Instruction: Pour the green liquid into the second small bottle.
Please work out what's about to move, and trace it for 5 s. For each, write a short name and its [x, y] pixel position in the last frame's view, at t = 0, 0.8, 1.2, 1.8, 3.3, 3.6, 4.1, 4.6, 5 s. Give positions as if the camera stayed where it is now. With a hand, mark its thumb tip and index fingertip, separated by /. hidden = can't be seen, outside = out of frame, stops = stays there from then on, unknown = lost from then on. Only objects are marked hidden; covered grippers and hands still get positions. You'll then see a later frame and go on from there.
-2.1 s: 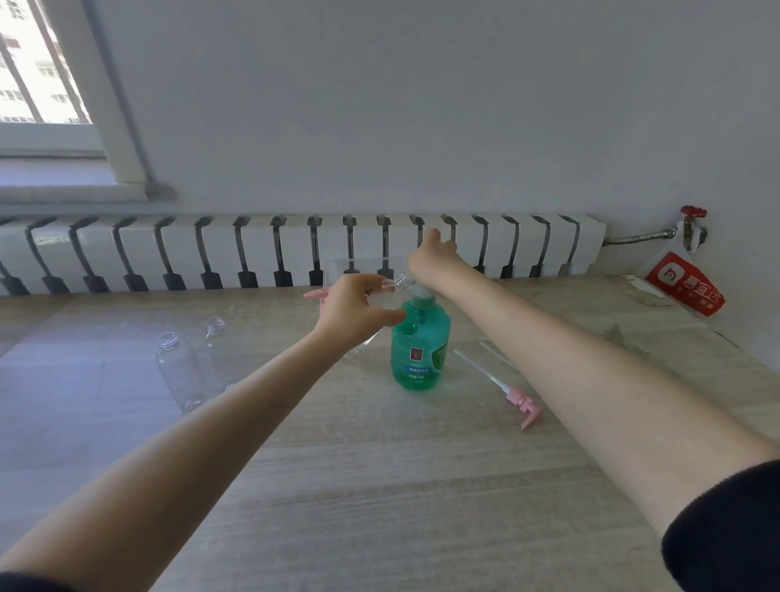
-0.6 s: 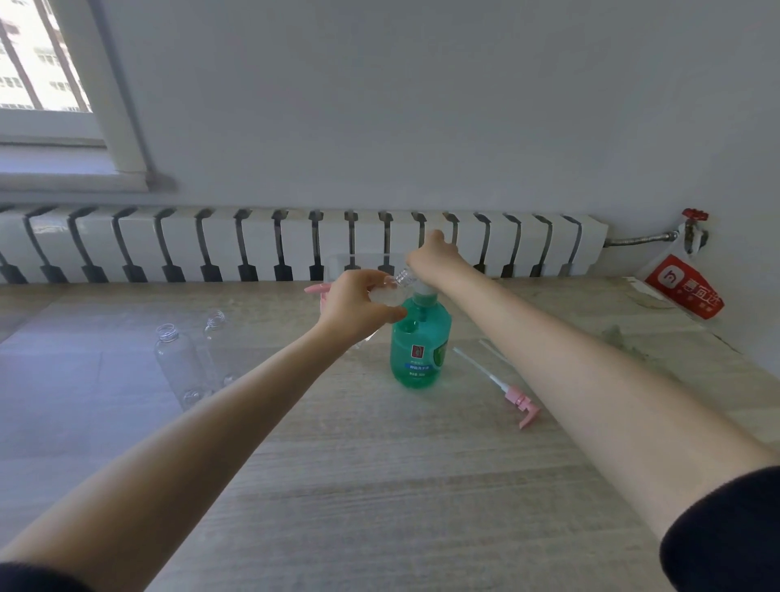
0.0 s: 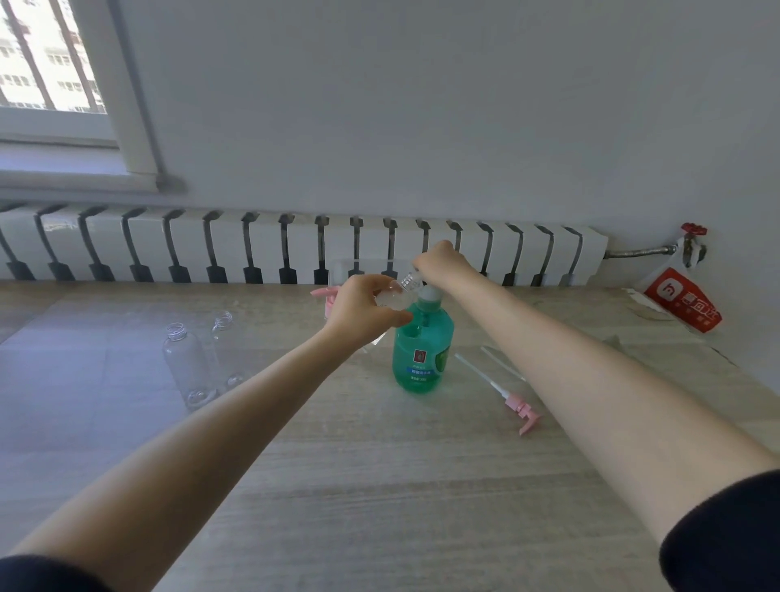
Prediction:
right hand: [417, 264]/[436, 249] [427, 260]/[441, 238] [428, 260]/[440, 241] [432, 259]/[453, 234] [431, 257]/[452, 228] [431, 260]/[447, 233] [431, 263]/[443, 237] [431, 258]/[453, 230] [431, 260]/[449, 239]

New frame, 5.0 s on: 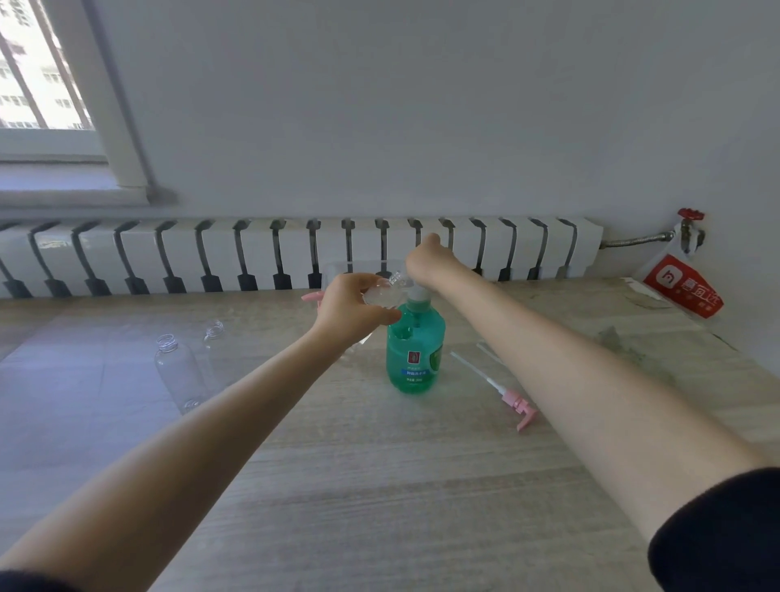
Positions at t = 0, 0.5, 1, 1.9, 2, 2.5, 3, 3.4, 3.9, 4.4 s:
left hand: [399, 312]/[385, 279] [401, 317]/[386, 286] [401, 312]/[391, 284] [401, 318]/[391, 290] [401, 319]/[392, 291] [402, 313]/[395, 285] [402, 320]/[397, 294] stops
right hand: [420, 259]/[438, 238] [423, 262]/[436, 239] [415, 259]/[431, 246] [417, 263]/[431, 244] [417, 263]/[430, 249] [412, 258]/[422, 252] [411, 263]/[416, 257] [412, 238]/[402, 245] [421, 252]/[402, 292] [417, 264]/[415, 279]

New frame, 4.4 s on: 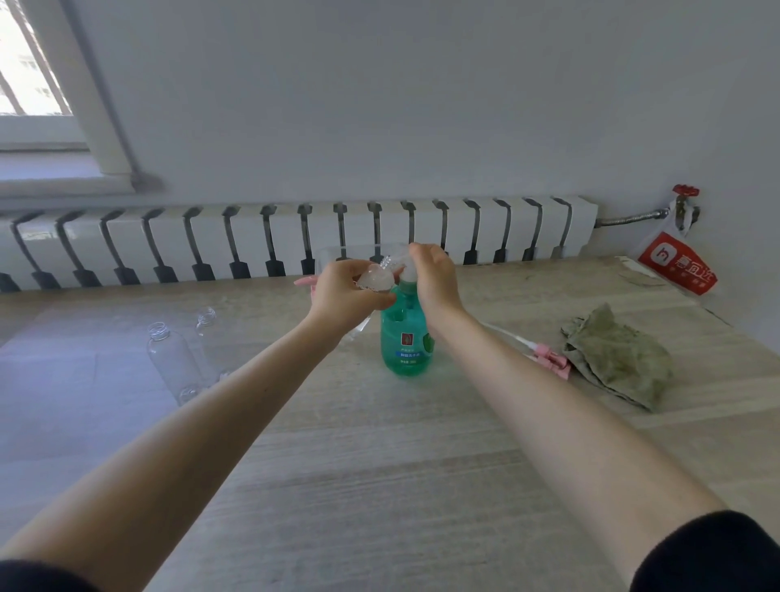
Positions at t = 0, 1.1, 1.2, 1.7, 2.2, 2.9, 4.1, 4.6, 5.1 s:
left hand: [396, 299]/[389, 276] [396, 296]/[391, 275] [396, 298]/[391, 278] [397, 293]/[392, 272] [397, 294]/[389, 275] [392, 296]/[386, 274] [386, 297]/[370, 263] stops

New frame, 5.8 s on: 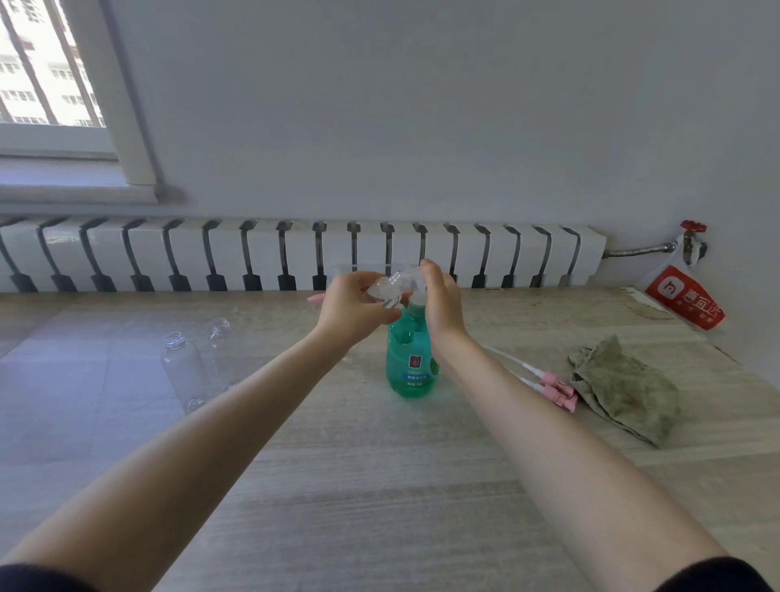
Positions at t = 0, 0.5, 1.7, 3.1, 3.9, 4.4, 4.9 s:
right hand: [419, 262]/[412, 277] [420, 270]/[417, 277] [418, 270]/[417, 278] [418, 270]/[417, 279] [411, 266]/[414, 276] [413, 266]/[410, 280] [426, 251]/[444, 240]

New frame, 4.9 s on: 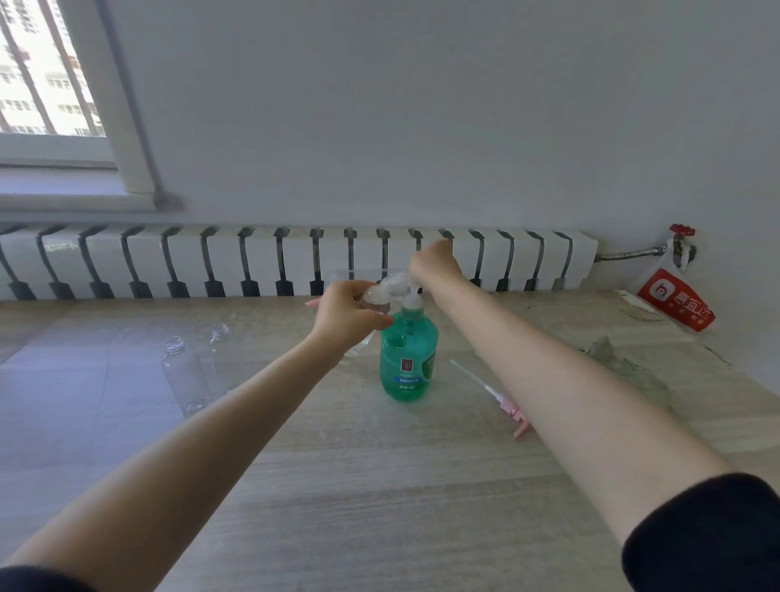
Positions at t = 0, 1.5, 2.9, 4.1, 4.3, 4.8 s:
small clear plastic bottle: [367, 304] [365, 309] [364, 315] [360, 325] [366, 333] [385, 348]
green liquid pump bottle: [408, 350] [407, 351] [407, 350] [410, 354] [413, 354] [439, 338]
left hand: [392, 321]/[385, 295] [393, 324]/[387, 298] [392, 327]/[386, 301] [388, 331]/[379, 309] [391, 338]/[379, 313] [403, 351]/[396, 322]
right hand: [421, 256]/[439, 245] [419, 267]/[439, 249] [419, 265]/[438, 250] [412, 289]/[404, 275] [413, 290]/[411, 269] [441, 281]/[434, 257]

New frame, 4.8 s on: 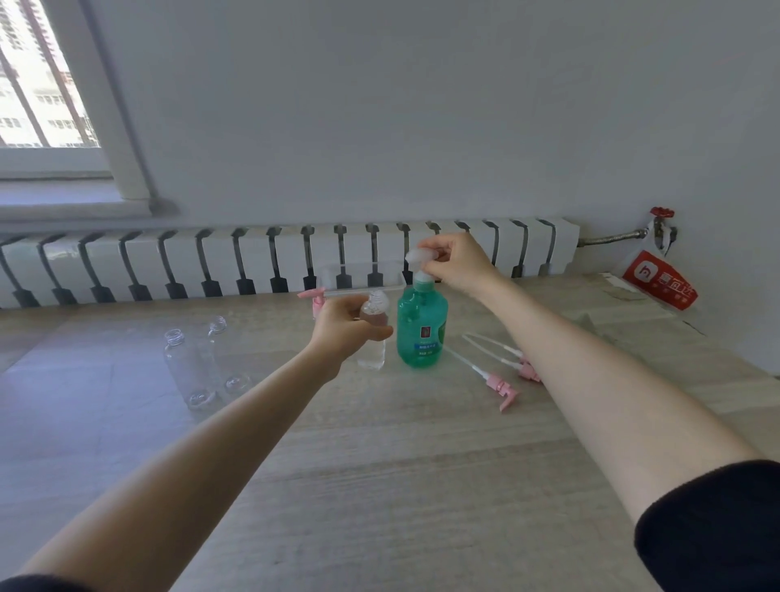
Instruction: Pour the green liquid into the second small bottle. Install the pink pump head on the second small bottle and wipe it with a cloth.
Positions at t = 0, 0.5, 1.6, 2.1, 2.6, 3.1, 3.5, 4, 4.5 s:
small clear plastic bottle: [373, 332] [395, 341] [375, 370] [374, 370] [373, 370] [374, 372] stops
pink pump head with tube: [495, 382] [499, 386] [436, 274] [414, 262] [372, 318] [369, 320] [372, 327] [373, 334] [374, 335]
left hand: [390, 333]/[383, 307] [410, 344]/[403, 316] [389, 372]/[383, 347] [386, 374]/[380, 346] [386, 376]/[374, 344] [386, 378]/[376, 339] [386, 379]/[379, 338] [389, 379]/[384, 364] [393, 380]/[385, 368]
right hand: [424, 267]/[416, 245] [483, 386]/[494, 384] [426, 280]/[434, 288] [406, 271]/[429, 275] [377, 323]/[381, 322] [354, 332]/[384, 338] [365, 343]/[366, 340] [368, 348]/[363, 328] [366, 341]/[367, 333]

